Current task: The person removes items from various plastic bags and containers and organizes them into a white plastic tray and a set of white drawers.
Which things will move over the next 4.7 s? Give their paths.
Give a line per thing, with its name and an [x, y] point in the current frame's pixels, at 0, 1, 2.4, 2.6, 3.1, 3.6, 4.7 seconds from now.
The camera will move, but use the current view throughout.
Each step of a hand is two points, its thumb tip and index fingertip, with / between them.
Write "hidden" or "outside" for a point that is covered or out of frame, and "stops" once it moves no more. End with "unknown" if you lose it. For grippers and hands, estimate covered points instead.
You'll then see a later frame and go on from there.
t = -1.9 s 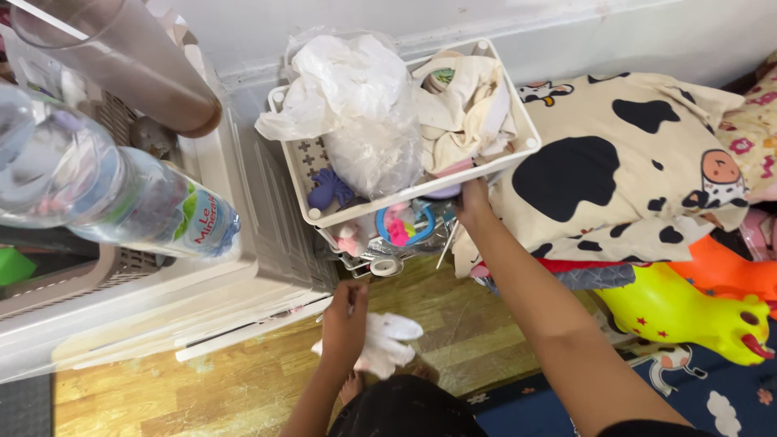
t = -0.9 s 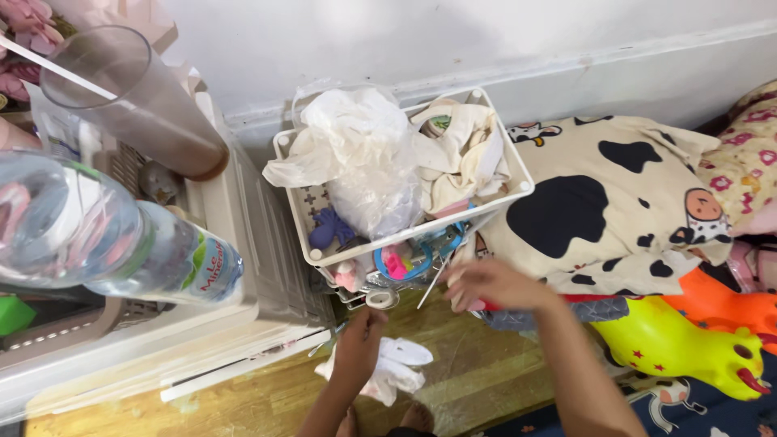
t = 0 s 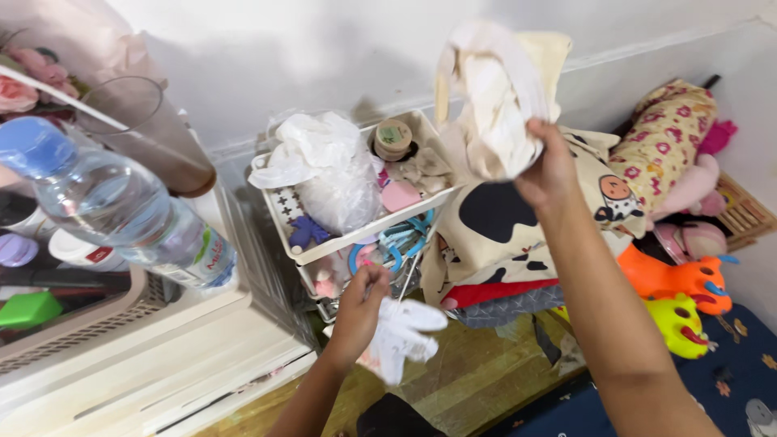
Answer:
small white plastic bag with red print: [398, 336] [398, 361] [356, 374] [372, 333] [418, 292] [428, 306] [450, 306]
cream cloth: [498, 100] [453, 318] hidden [417, 228] stops
left hand: [384, 282]/[390, 277] [396, 292]/[408, 295] [325, 330]/[331, 328] [337, 308]/[343, 304] [378, 255]/[354, 237] [419, 305]/[415, 267] [415, 337]/[408, 308]
right hand: [529, 127]/[512, 106] [481, 307]/[457, 296] [397, 226]/[391, 213] [408, 259]/[409, 238] [439, 303]/[435, 287] [440, 327]/[457, 267] [460, 282]/[461, 268]

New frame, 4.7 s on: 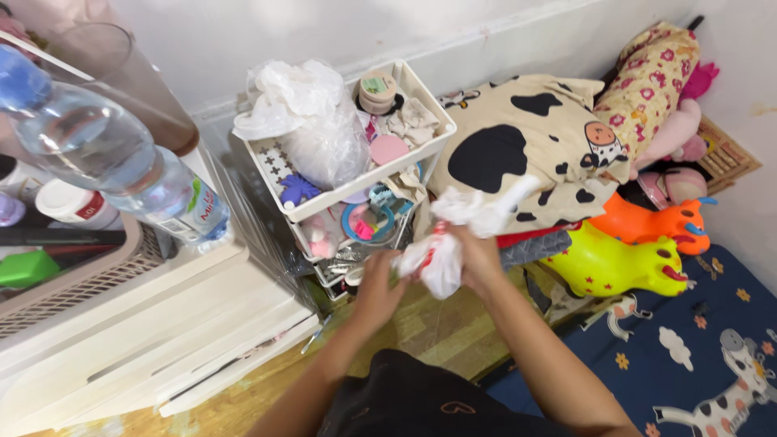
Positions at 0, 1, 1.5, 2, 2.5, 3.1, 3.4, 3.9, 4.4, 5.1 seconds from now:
small white plastic bag with red print: [442, 252] [437, 273] [452, 256] [412, 286] [422, 294] [422, 283] [406, 287] [322, 350] outside outside
left hand: [410, 284]/[402, 258] [431, 271]/[450, 263] [430, 270]/[449, 239] [408, 235]/[401, 227] [423, 267]/[417, 242] [408, 261]/[403, 239] [386, 263]/[386, 246] [284, 330]/[290, 328] outside outside
right hand: [450, 229]/[451, 217] [478, 210]/[472, 210] [442, 271]/[458, 254] [433, 264]/[430, 253] [432, 274]/[432, 256] [413, 262]/[411, 243] [403, 262]/[406, 251] [300, 333]/[294, 321] outside outside

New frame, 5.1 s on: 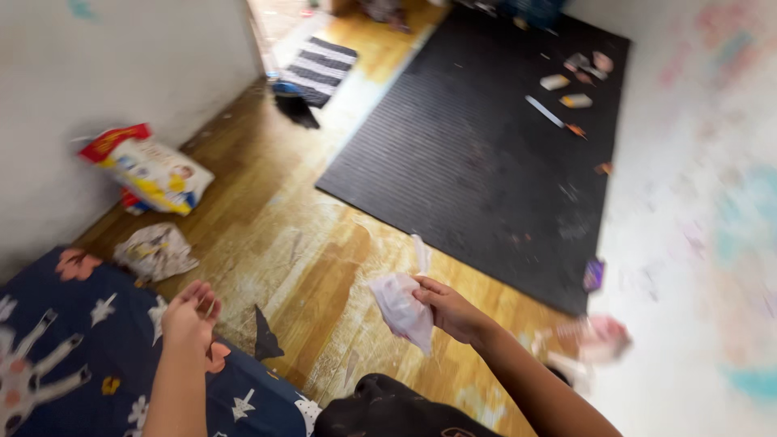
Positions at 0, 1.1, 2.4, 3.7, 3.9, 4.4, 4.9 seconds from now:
small white plastic bag with red print: [403, 306] [179, 122] [48, 102] hidden hidden hidden hidden
left hand: [196, 292]/[200, 282] [19, 216]/[16, 212] [59, 162]/[58, 165] [133, 246]/[134, 245] [214, 246]/[211, 256] [334, 249]/[339, 260] [365, 371]/[367, 385]
right hand: [415, 294]/[401, 282] [186, 121]/[186, 118] [75, 118]/[62, 108] [80, 185]/[89, 191] [95, 220]/[100, 231] [143, 284]/[146, 301] outside

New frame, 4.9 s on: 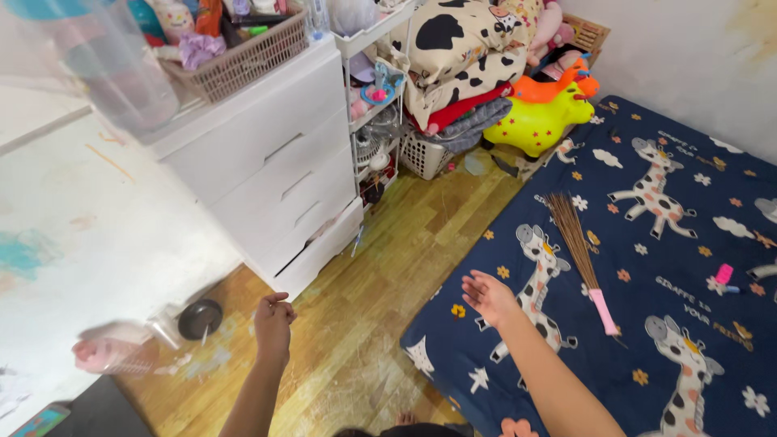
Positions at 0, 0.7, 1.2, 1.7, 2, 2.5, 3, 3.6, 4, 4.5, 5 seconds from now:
pink plush toy with red ribbon: hidden hidden [359, 97] [362, 105] [380, 86] [405, 69] outside outside outside stops
large translucent knotted plastic bag: [352, 15] [352, 15] [352, 15] [352, 15] [352, 15] [352, 15] [352, 15] [350, 0] outside outside outside
left hand: [283, 306]/[286, 296] [350, 159]/[352, 154] [371, 129]/[374, 126] [379, 110]/[380, 106] [379, 105]/[378, 110] [408, 71]/[397, 82] outside outside outside outside outside
right hand: [479, 279]/[472, 271] [429, 156]/[427, 155] [398, 115]/[395, 113] [361, 117]/[362, 112] [386, 79]/[375, 89] [439, 80]/[426, 97] [471, 14]/[469, 21] outside outside outside outside

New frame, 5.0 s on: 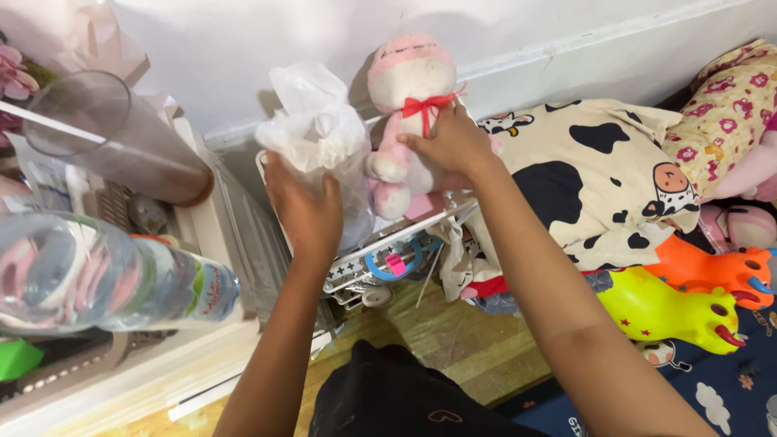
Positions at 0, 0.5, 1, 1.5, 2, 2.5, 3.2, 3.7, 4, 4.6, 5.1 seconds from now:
large translucent knotted plastic bag: [323, 152] [323, 171] stops
blue ring toy with pink piece: [393, 260] [393, 260] [394, 257] [370, 260] [378, 251] stops
left hand: [327, 181]/[281, 155] [384, 280]/[380, 274] [370, 264]/[359, 259] [358, 259]/[347, 257] [379, 287]/[383, 267] [381, 294]/[388, 275] [323, 379]/[326, 375] outside outside outside outside
right hand: [402, 140]/[445, 100] [446, 257]/[445, 250] [423, 246]/[422, 217] [391, 243]/[392, 238] [429, 253]/[425, 226] [426, 254]/[420, 235] [417, 316]/[414, 298] [287, 340]/[292, 303] [267, 354]/[289, 318] outside outside

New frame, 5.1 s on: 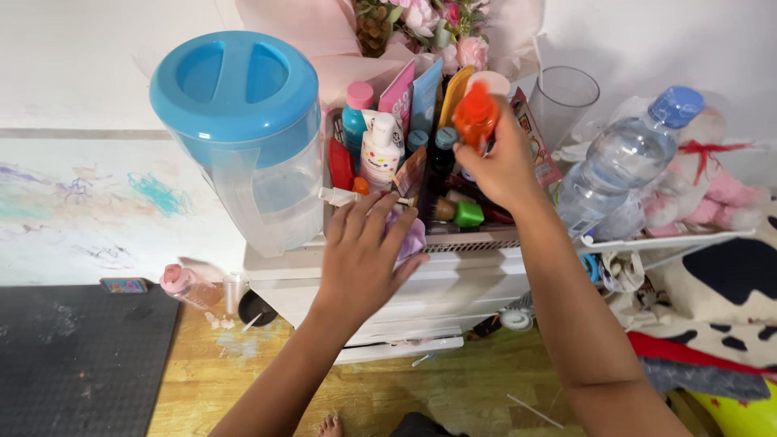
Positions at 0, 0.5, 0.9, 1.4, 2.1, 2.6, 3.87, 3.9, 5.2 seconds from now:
orange spray bottle: [476, 118] [402, 194] [314, 288] [323, 268] [320, 282] [345, 279] [447, 188] [454, 184] [500, 144]
purple scrunchie: [407, 231] [357, 255] [309, 320] [304, 294] [301, 308] hidden hidden hidden hidden
cream cosmetic tube: [341, 197] [341, 197] [347, 198] [393, 150] [293, 220] [323, 216] [424, 116] [432, 112] [521, 66]
white and red tube: hidden [348, 214] [348, 214] [348, 214] [348, 213] [428, 156] [606, 151] [615, 166] [529, 171]
left hand: [408, 250]/[397, 221] [394, 277]/[350, 220] [350, 303]/[324, 276] [348, 287]/[331, 250] [349, 302]/[328, 257] [367, 302]/[349, 252] [473, 218]/[454, 168] [480, 215]/[462, 165] [513, 163]/[523, 125]
right hand: [460, 149]/[473, 107] [395, 224]/[388, 179] [358, 220]/[356, 185] [390, 158]/[392, 119] [350, 234]/[348, 202] [420, 169]/[423, 140] [650, 86]/[680, 101] [653, 101]/[684, 115] [555, 134]/[556, 98]

